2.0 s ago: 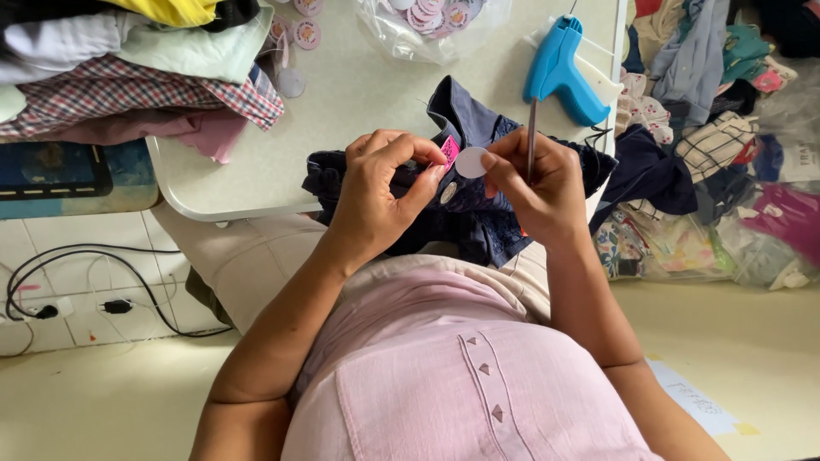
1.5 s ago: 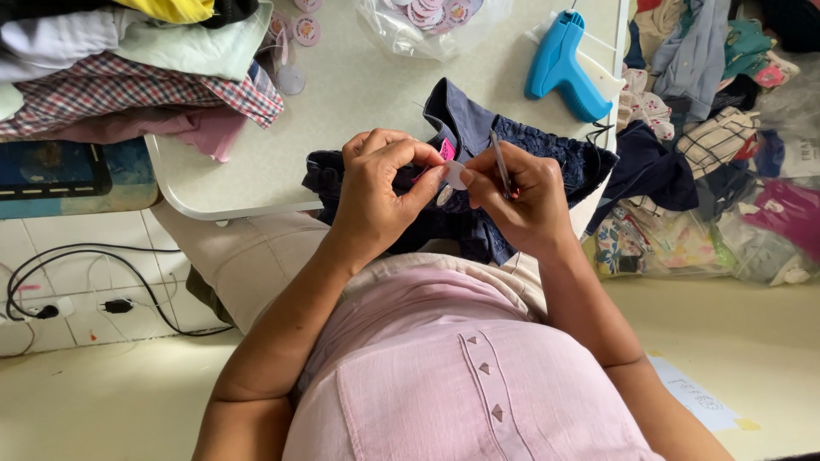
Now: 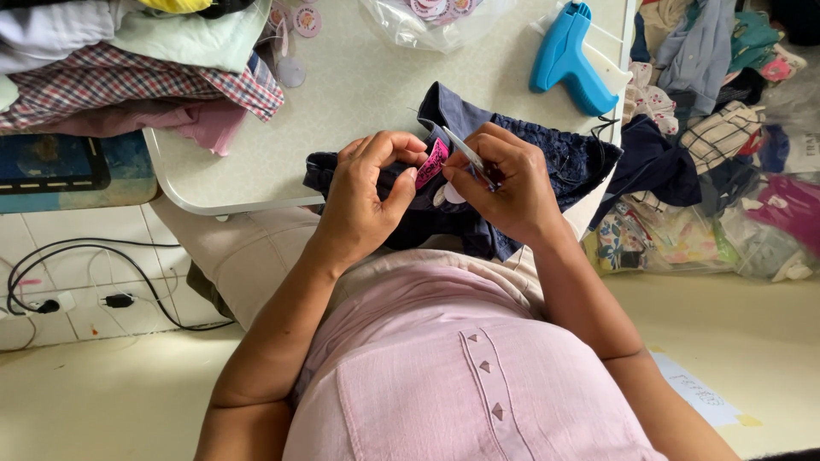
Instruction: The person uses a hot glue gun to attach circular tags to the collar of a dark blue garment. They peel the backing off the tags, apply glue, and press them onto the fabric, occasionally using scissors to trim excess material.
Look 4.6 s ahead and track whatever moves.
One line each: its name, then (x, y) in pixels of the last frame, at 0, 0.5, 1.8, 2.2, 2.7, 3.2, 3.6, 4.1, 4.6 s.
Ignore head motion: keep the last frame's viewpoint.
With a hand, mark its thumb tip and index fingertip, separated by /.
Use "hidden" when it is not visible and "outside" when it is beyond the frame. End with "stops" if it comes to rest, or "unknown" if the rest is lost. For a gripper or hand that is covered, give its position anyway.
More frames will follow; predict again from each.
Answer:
dark blue garment: (506, 173) (506, 174) (509, 174) (508, 175) (508, 176) (507, 177) (507, 177) (539, 175) (546, 176)
small metal scissors: (471, 158) (464, 152) (447, 156) (442, 159) (436, 161) (444, 156) stops
left hand: (416, 171)/(425, 153) (421, 172)/(426, 149) (433, 170)/(425, 153) (436, 164)/(423, 167) (435, 168)/(422, 168) (437, 170)/(428, 164) (438, 169)/(429, 168) (441, 171)/(425, 163) (432, 169)/(429, 167)
right hand: (447, 169)/(452, 169) (446, 163)/(450, 164) (441, 161)/(452, 172) (437, 163)/(445, 172) (433, 170)/(430, 155) (436, 165)/(438, 164) stops

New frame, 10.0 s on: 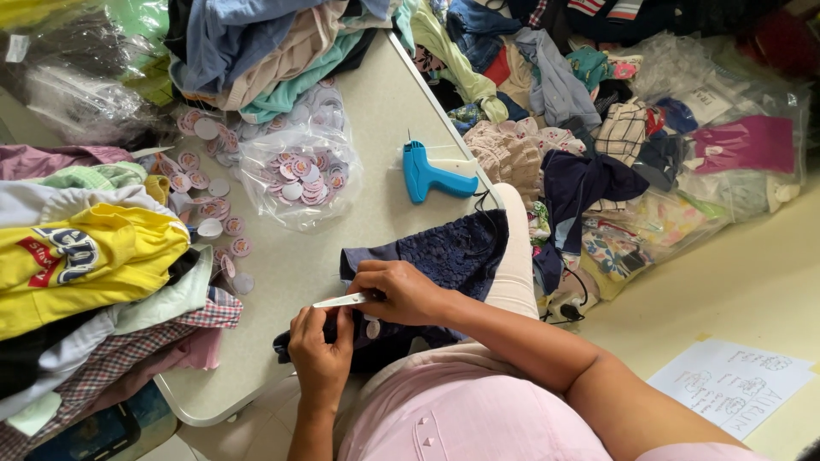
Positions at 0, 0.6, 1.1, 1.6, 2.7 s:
dark blue garment: (436, 266) (437, 266) (434, 267) (416, 276) (401, 282)

